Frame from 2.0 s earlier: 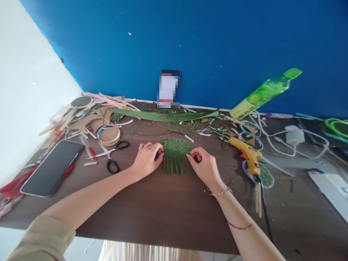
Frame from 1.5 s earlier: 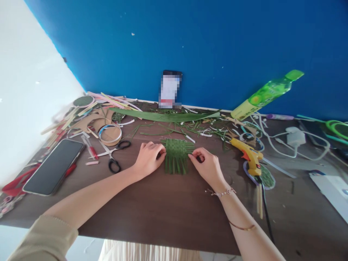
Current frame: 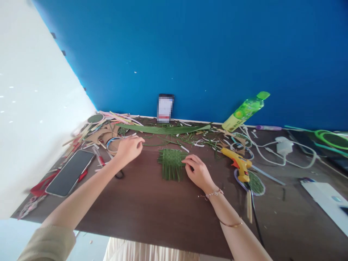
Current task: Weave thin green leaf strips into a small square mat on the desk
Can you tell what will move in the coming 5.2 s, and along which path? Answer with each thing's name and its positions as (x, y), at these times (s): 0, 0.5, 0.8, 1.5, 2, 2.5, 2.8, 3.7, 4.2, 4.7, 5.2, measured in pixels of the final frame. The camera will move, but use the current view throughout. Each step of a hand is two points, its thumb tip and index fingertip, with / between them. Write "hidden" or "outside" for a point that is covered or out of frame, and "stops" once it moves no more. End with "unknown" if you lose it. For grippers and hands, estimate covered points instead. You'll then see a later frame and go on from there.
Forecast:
thin green leaf strip: hidden hidden hidden hidden hidden (158, 136) (181, 149) (206, 153) hidden hidden hidden
green leaf strip: hidden hidden hidden hidden hidden hidden hidden hidden (172, 131) (177, 139) (191, 159)
left hand: (140, 144)/(144, 144) (146, 144)/(142, 146) (141, 138)/(137, 141) (135, 140)/(136, 140) (147, 138)/(148, 140) (158, 128)/(156, 131) (177, 145)/(174, 149) (173, 144)/(172, 144) (172, 131)/(171, 130) (179, 139)/(173, 135) (194, 161)/(188, 157)
right hand: (188, 163)/(181, 164) (188, 163)/(181, 164) (188, 163)/(181, 164) (187, 163)/(181, 165) (187, 164)/(180, 165) (188, 162)/(181, 163) (189, 159)/(185, 157) (204, 152)/(207, 154) (207, 153)/(216, 149) (190, 159)/(188, 152) (193, 157)/(191, 155)

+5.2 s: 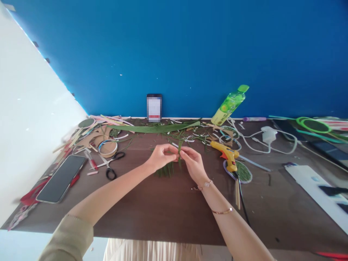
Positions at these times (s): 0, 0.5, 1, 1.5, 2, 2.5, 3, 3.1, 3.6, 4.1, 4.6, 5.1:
green leaf strip: (179, 153) (176, 157) (173, 164) (172, 164) (173, 164) (172, 163) (169, 172) (169, 175) (162, 183) (160, 185) (162, 185) (164, 184)
left hand: (181, 155)/(176, 152) (167, 166)/(173, 163) (167, 178)/(171, 169) (167, 177)/(171, 169) (167, 178)/(171, 169) (167, 175)/(171, 166) (165, 160)/(165, 164) (166, 162)/(165, 166) (165, 163)/(164, 168) stops
right hand: (181, 152)/(180, 150) (182, 151)/(181, 149) (181, 158)/(175, 158) (182, 160)/(176, 161) (182, 163)/(176, 166) (180, 162)/(175, 163) (168, 163)/(168, 162) (167, 163)/(168, 162) (166, 164)/(167, 165) stops

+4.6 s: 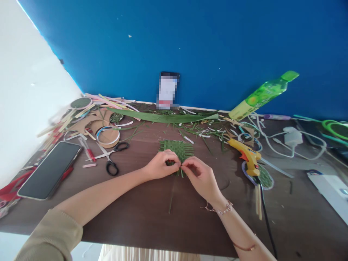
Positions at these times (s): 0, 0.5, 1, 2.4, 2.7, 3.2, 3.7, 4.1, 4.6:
green leaf strip: (174, 187) (176, 185) (177, 179) (179, 167) (179, 165) (185, 161) stops
narrow green leaf sliver: hidden hidden hidden (174, 153) (167, 145) (142, 138) (138, 135) stops
left hand: (180, 163)/(178, 169) (181, 163)/(179, 169) (178, 154)/(177, 162) (171, 144)/(172, 148) (160, 133)/(161, 137) (144, 123)/(142, 124) (161, 145)/(165, 139) (179, 176)/(184, 168) (179, 176)/(184, 167)
right hand: (183, 165)/(183, 168) (182, 166)/(183, 167) (185, 167)/(185, 168) (184, 172)/(183, 175) (187, 174)/(186, 175) (212, 162)/(213, 161) (203, 159)/(197, 159) (198, 162)/(191, 162) (196, 162)/(189, 162)

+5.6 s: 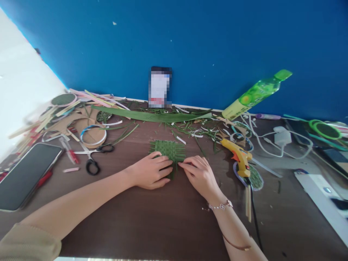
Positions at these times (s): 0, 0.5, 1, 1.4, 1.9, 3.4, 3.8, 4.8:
left hand: (169, 180)/(173, 170) (169, 182)/(172, 171) (169, 182)/(171, 170) (169, 182)/(171, 171) (168, 181)/(169, 172) (168, 181)/(169, 171) (167, 180)/(167, 170) (167, 179)/(165, 170)

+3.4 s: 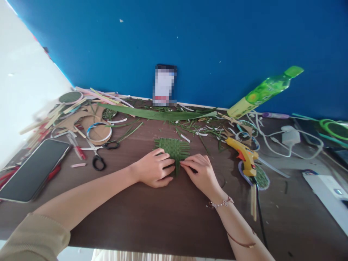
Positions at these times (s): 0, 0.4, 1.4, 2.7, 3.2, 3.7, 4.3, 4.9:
left hand: (172, 179)/(173, 168) (172, 178)/(172, 168) (172, 177)/(169, 167) (172, 177)/(171, 165) (172, 177)/(173, 165) (171, 177)/(169, 167) (170, 176)/(165, 167) (168, 168)/(165, 169)

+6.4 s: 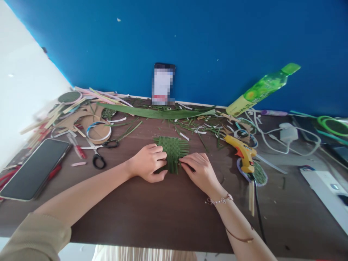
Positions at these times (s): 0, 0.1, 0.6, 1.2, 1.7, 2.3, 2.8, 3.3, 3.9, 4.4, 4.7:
left hand: (166, 170)/(162, 165) (162, 163)/(160, 159) (164, 175)/(163, 162) (161, 166)/(160, 168) (157, 158)/(156, 161) (163, 169)/(163, 164) (164, 170)/(162, 165) (164, 171)/(163, 165) (159, 174)/(157, 164) (159, 168)/(155, 168) (159, 167)/(154, 168)

